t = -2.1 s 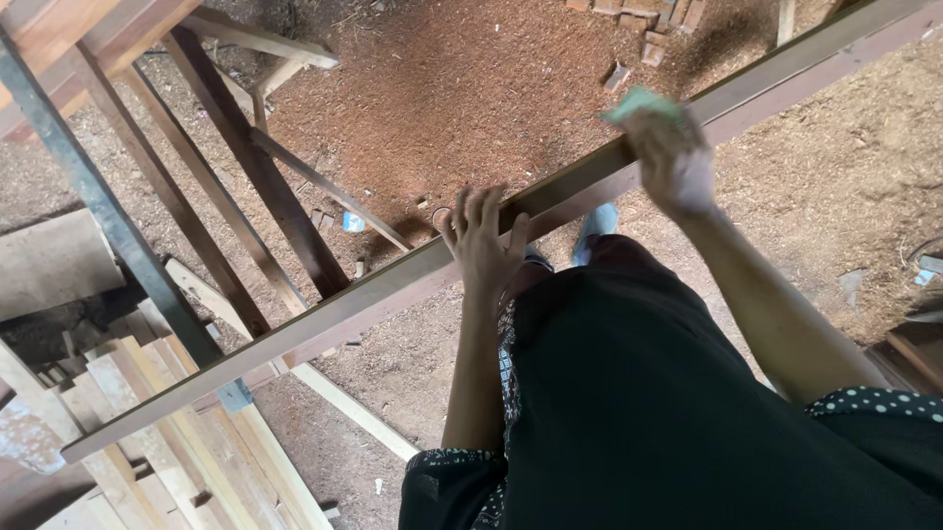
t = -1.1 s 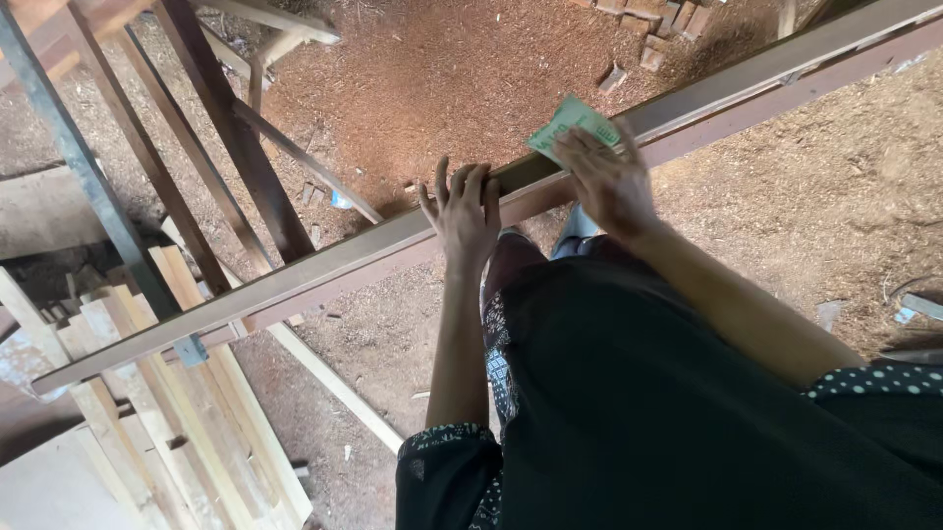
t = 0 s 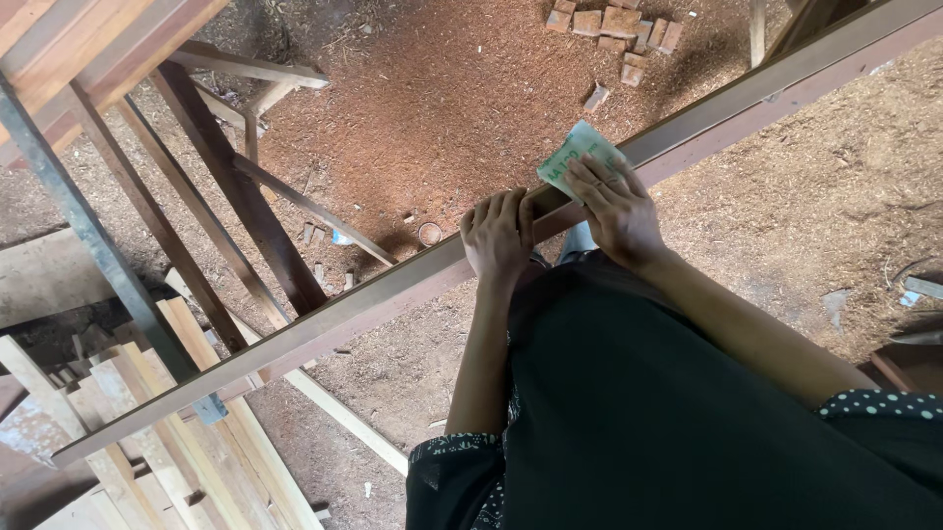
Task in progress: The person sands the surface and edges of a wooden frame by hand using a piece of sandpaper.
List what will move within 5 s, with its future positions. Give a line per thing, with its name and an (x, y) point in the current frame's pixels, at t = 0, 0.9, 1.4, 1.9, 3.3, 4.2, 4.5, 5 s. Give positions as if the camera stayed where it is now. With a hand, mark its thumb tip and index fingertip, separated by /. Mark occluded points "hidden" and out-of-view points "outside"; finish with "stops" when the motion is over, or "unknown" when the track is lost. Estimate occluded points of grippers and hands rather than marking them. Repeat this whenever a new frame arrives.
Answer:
green sandpaper piece: (581, 159) (615, 138) (590, 155) (590, 152) (632, 133) (609, 141) (602, 148) (646, 120)
left hand: (525, 199)/(519, 192) (526, 200)/(520, 191) (528, 197)/(523, 189) (526, 198)/(521, 191) (563, 188)/(548, 175) (571, 187)/(553, 169) stops
right hand: (577, 197)/(566, 176) (603, 175)/(593, 164) (583, 194)/(577, 171) (589, 185)/(577, 176) (631, 175)/(623, 148) (613, 177)/(600, 156) (605, 183)/(596, 160) (634, 152)/(629, 134)

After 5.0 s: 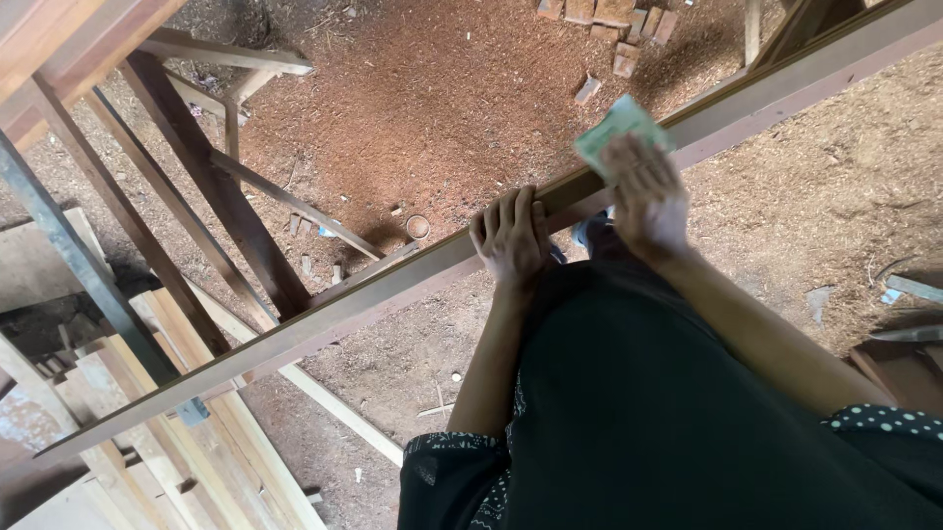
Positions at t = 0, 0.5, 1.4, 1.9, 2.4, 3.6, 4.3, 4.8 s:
green sandpaper piece: (619, 137) (587, 160) (600, 156) (590, 163) (606, 155) (591, 177) (592, 166) (625, 150)
right hand: (607, 169)/(602, 151) (583, 200)/(573, 176) (595, 195)/(590, 163) (584, 211)/(575, 175) (594, 203)/(586, 167) (569, 214)/(568, 169) (585, 208)/(570, 176) (609, 181)/(600, 154)

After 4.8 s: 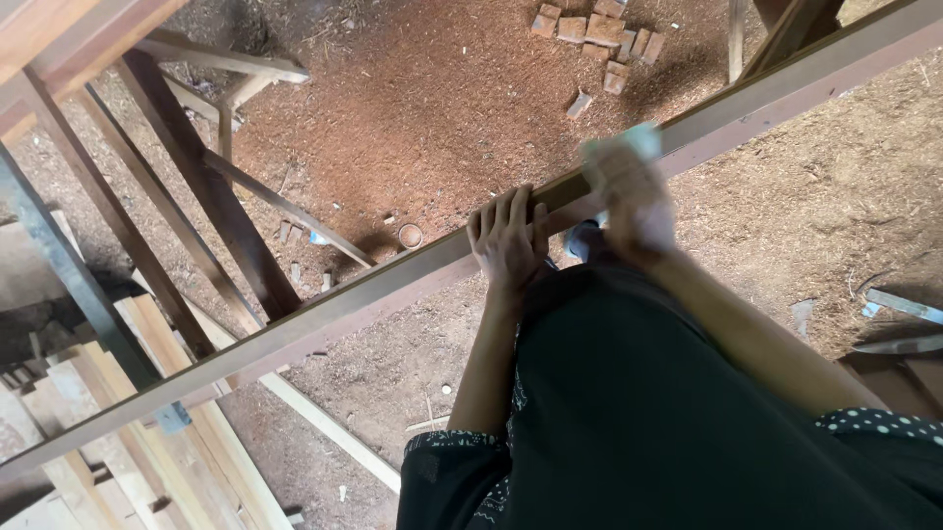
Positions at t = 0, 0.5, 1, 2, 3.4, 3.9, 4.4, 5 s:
green sandpaper piece: (622, 150) (604, 158) (718, 99) (711, 104) (598, 166) (707, 103) (898, 1) (822, 31)
left hand: (539, 207)/(525, 188) (528, 203)/(521, 185) (568, 193)/(557, 161) (582, 173)/(569, 155) (549, 179)/(547, 179) (633, 158)/(625, 133) (636, 117)/(621, 131) (639, 111)/(622, 129)
right hand: (605, 180)/(597, 153) (598, 194)/(582, 170) (673, 122)/(664, 101) (699, 125)/(686, 123) (604, 198)/(592, 169) (713, 113)/(686, 115) (871, 27)/(853, 6) (788, 64)/(785, 39)

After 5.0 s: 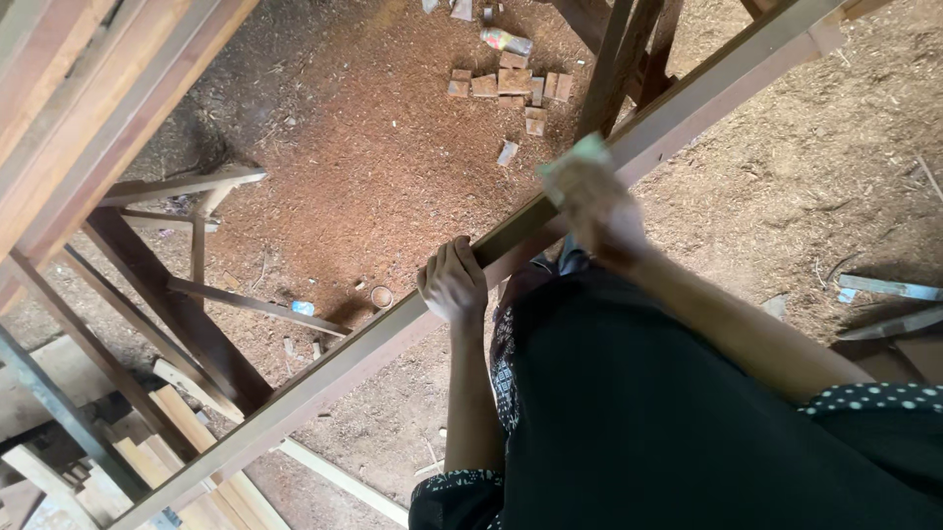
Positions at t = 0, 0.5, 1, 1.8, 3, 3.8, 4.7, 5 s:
green sandpaper piece: (576, 162) (566, 176) (636, 119) (640, 129) (633, 120) (574, 155) (546, 191) (498, 235)
left hand: (456, 239)/(462, 244) (459, 240)/(467, 245) (479, 239)/(469, 244) (473, 239)/(472, 242) (549, 191)/(534, 190) (540, 208)/(526, 185) (474, 258)/(458, 243) (467, 262)/(459, 245)
right hand: (560, 189)/(546, 175) (564, 195)/(547, 179) (614, 152)/(605, 133) (626, 157)/(607, 132) (632, 161)/(613, 132) (569, 198)/(558, 166) (554, 219)/(526, 195) (519, 265)/(482, 252)

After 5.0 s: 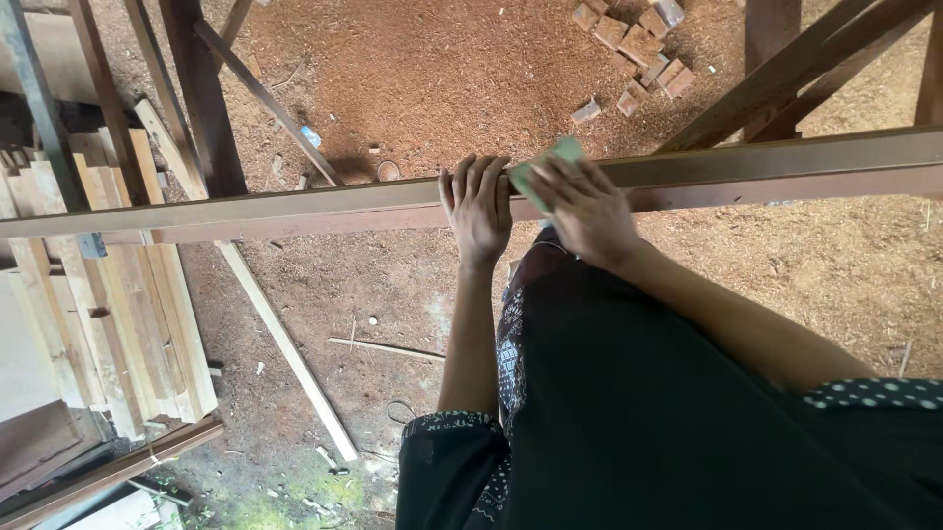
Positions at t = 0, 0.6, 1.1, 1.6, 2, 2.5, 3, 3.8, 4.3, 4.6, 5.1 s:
green sandpaper piece: (547, 169) (703, 141) (683, 157) (781, 143) (883, 146) outside outside outside outside outside outside
left hand: (503, 177)/(503, 156) (569, 192)/(556, 154) (613, 207)/(622, 160) (654, 214)/(657, 161) (743, 217)/(740, 158) (765, 209)/(777, 147) (807, 192)/(830, 124) outside/(933, 107) outside outside outside
right hand: (546, 210)/(524, 176) (669, 168)/(676, 130) (650, 200)/(656, 162) (744, 185)/(749, 150) (824, 188)/(846, 151) outside (935, 149)/outside outside outside outside outside

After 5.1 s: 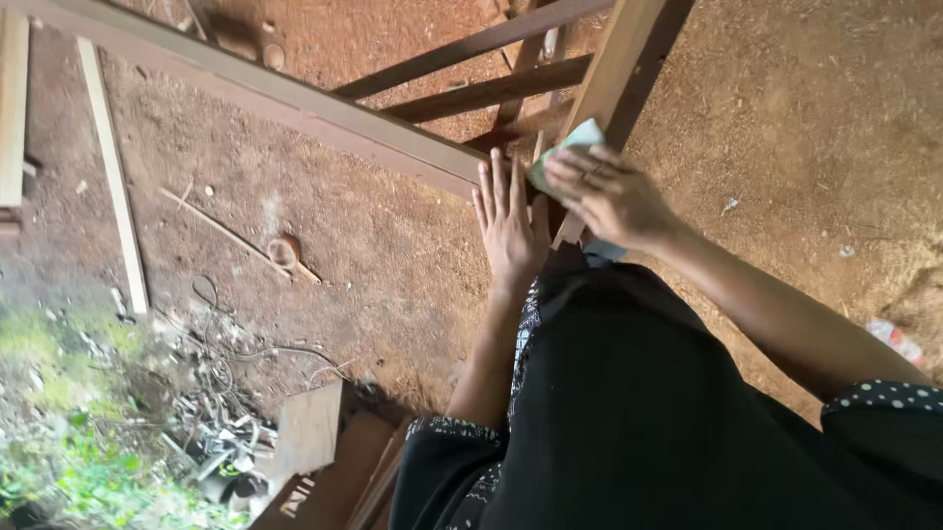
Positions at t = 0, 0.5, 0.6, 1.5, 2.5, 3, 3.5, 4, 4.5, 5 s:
green sandpaper piece: (566, 156) (602, 72) (567, 108) (577, 86) (553, 159) (595, 82) (579, 59) (566, 104) (609, 16) (635, 22)
left hand: (537, 196)/(511, 155) (543, 195)/(509, 157) (541, 190)/(511, 152) (544, 161)/(529, 151) (504, 213)/(502, 180) (525, 189)/(500, 179) (556, 181)/(526, 167) (555, 196)/(515, 184) (581, 150)/(548, 135) (586, 117)/(558, 116)
right hand: (562, 199)/(547, 176) (592, 115)/(578, 93) (579, 147)/(561, 125) (596, 131)/(565, 116) (586, 206)/(543, 205) (617, 123)/(579, 116) (563, 130)/(531, 107) (584, 142)/(552, 127) (618, 81)/(591, 64) (654, 53)/(621, 38)

